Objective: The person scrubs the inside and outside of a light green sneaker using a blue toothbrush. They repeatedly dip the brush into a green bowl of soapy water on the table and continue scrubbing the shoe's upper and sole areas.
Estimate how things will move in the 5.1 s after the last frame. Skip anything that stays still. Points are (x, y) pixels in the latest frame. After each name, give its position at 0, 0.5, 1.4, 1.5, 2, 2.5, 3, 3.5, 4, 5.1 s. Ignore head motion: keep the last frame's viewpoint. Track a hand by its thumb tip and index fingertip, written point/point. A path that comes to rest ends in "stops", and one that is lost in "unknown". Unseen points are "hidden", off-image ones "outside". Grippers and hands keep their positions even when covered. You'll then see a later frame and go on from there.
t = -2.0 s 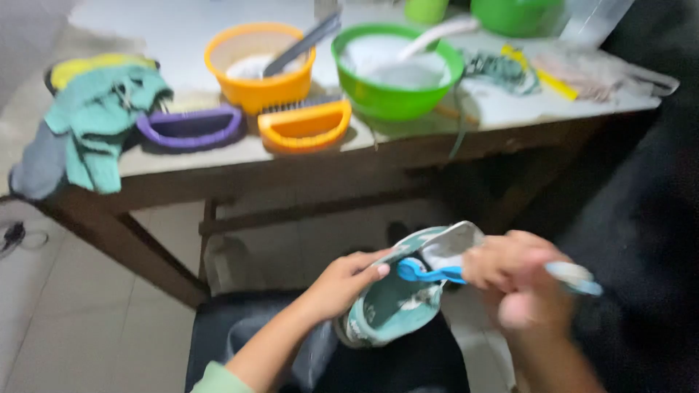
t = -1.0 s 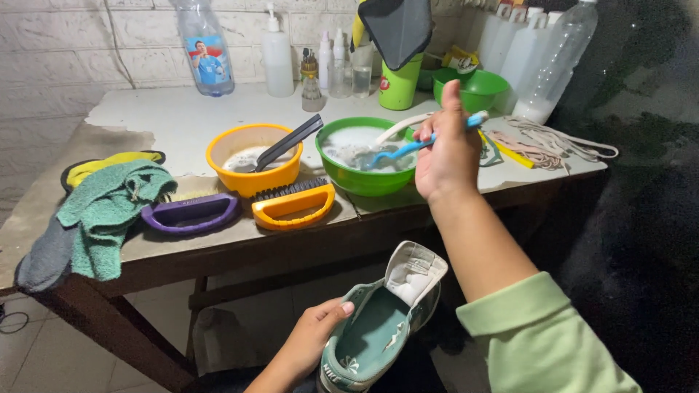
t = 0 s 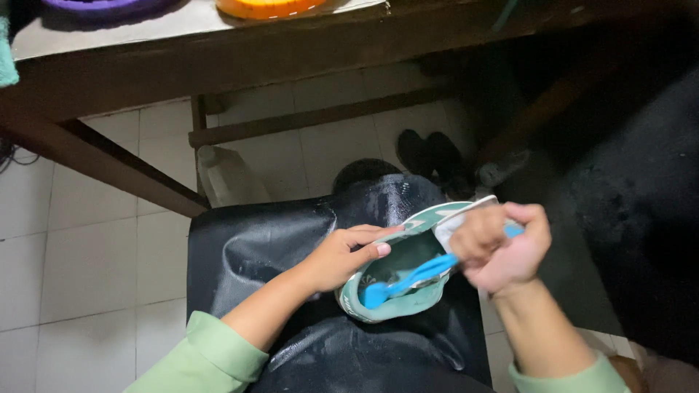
blue toothbrush: (442, 263) (424, 267) (436, 264) (452, 239) (452, 253) (431, 268) (440, 263) (480, 239) (461, 243) (426, 257)
left hand: (388, 248)/(399, 229) (385, 255)/(395, 238) (384, 256)/(396, 236) (385, 250)/(396, 233) (384, 257)/(396, 237) (378, 253)/(392, 233) (389, 253)/(405, 232) (390, 252)/(404, 230) (383, 247)/(394, 233) (395, 233)/(405, 223)
right hand: (516, 204)/(508, 237) (491, 215)/(485, 249) (494, 201)/(491, 233) (530, 183)/(521, 214) (520, 187)/(515, 220) (488, 205)/(487, 235) (520, 199)/(503, 240) (556, 179)/(548, 207) (541, 184)/(526, 217) (499, 209)/(483, 237)

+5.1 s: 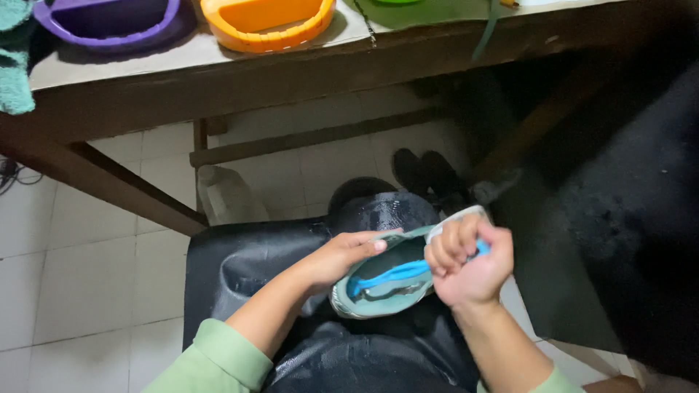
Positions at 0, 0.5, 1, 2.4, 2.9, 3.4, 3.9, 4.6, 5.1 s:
light green sneaker: (395, 273) (398, 270) (391, 270) (392, 264) (395, 258) (390, 262) (397, 260) stops
blue toothbrush: (418, 269) (468, 248) (430, 254) (434, 241) (462, 232) (416, 266) (460, 232) (446, 237) (471, 226)
left hand: (388, 245)/(398, 236) (372, 239)/(377, 259) (375, 238)/(383, 257) (378, 242)/(386, 236) (376, 237)/(384, 233) (375, 239)/(384, 235) (376, 240)/(385, 236) (373, 243)/(383, 239) (374, 240)/(386, 242)
right hand: (487, 222)/(473, 249) (562, 205)/(540, 236) (498, 196)/(472, 244) (502, 181)/(478, 224) (561, 170)/(521, 217) (477, 202)/(455, 243) (527, 170)/(507, 210) (506, 169)/(488, 207) (547, 166)/(517, 201)

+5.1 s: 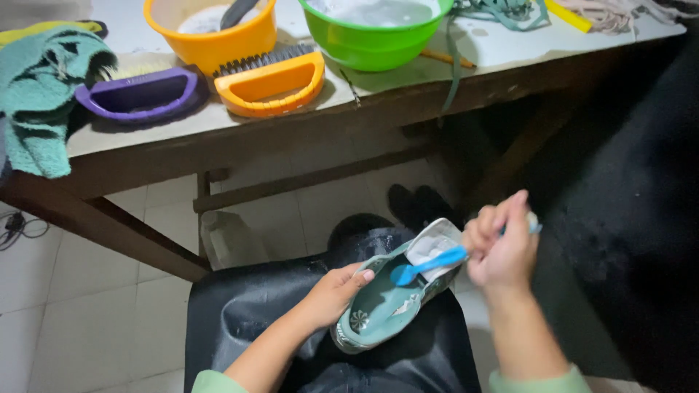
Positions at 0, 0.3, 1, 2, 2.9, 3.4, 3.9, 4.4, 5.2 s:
blue toothbrush: (459, 253) (461, 244) (459, 246) (415, 288) (475, 239) (429, 274) (432, 269) (466, 244) (414, 285)
left hand: (371, 272)/(383, 273) (371, 270)/(382, 273) (368, 271)/(378, 276) (375, 271)/(387, 262) (377, 273)/(388, 262) (374, 270)/(384, 260) (370, 272)/(383, 263) (371, 271)/(383, 262) (363, 264)/(375, 286)
right hand: (519, 194)/(497, 228) (519, 181)/(500, 217) (507, 178)/(499, 216) (450, 217)/(445, 265) (510, 163)/(503, 200) (484, 207)/(464, 247) (466, 200)/(459, 243) (507, 176)/(492, 217) (456, 213)/(445, 255)

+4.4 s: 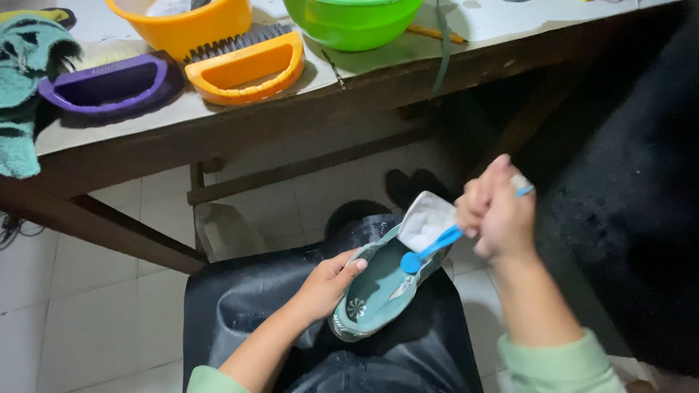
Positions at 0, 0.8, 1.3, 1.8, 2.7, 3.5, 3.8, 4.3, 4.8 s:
light green sneaker: (387, 275) (378, 279) (381, 275) (381, 255) (362, 190) (370, 198) (369, 202) (368, 212) (374, 266)
blue toothbrush: (459, 230) (408, 273) (409, 270) (457, 218) outside outside outside outside (435, 249)
left hand: (363, 260)/(376, 250) (357, 253)/(370, 274) (357, 254)/(363, 276) (347, 231)/(358, 255) (313, 166)/(336, 189) (323, 185)/(346, 202) (324, 187)/(340, 205) (325, 189)/(346, 209) (354, 243)/(359, 258)
right hand: (501, 158)/(485, 202) (449, 198)/(439, 242) (465, 204)/(444, 256) (561, 150)/(524, 200) outside outside outside outside (562, 186)/(490, 231)

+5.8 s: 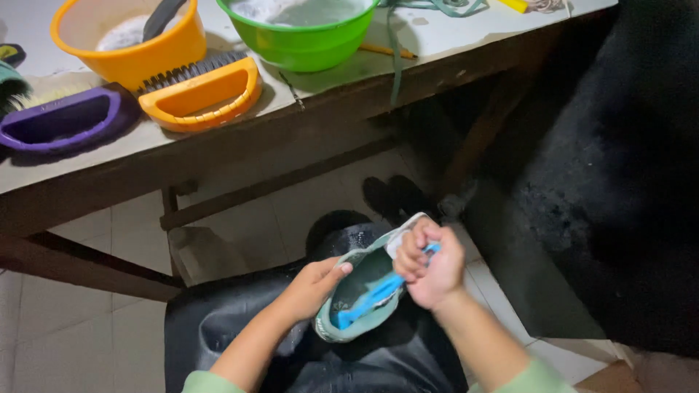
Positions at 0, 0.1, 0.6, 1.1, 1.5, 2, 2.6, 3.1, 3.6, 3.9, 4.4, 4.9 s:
blue toothbrush: (389, 285) (409, 267) (390, 282) (388, 270) (392, 282) (381, 279) (390, 269) (410, 259) (381, 288) (383, 283) (404, 263) (385, 283)
right hand: (426, 231)/(423, 244) (455, 203)/(448, 223) (424, 219)/(417, 237) (435, 214)/(426, 226) (425, 220)/(417, 232) (418, 217)/(410, 238) (434, 216)/(426, 227) (443, 200)/(437, 207) (413, 233)/(405, 244) (417, 225)/(411, 242) (442, 205)/(436, 214) (414, 222)/(409, 237)

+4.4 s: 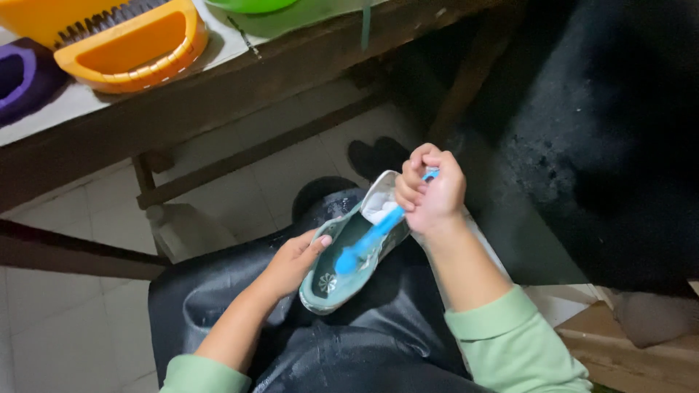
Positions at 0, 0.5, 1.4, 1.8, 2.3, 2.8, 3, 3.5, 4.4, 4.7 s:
blue toothbrush: (388, 222) (369, 244) (385, 237) (417, 211) (370, 244) (390, 208) (359, 251) (404, 214) (358, 241) (362, 237)
left hand: (331, 239)/(339, 232) (326, 240)/(333, 233) (329, 239)/(340, 224) (336, 246)/(346, 226) (328, 236)/(340, 220) (319, 237)/(332, 223) (322, 236)/(334, 223) (327, 238)/(338, 223) (323, 243)/(322, 213) (330, 239)/(325, 212)
right hand: (425, 158)/(418, 168) (396, 178)/(391, 195) (420, 154)/(420, 199) (462, 129)/(456, 177) (431, 164)/(405, 219) (447, 138)/(430, 178) (414, 173)/(389, 226) (465, 140)/(450, 180) (361, 282)/(360, 288) (371, 348)/(364, 353)

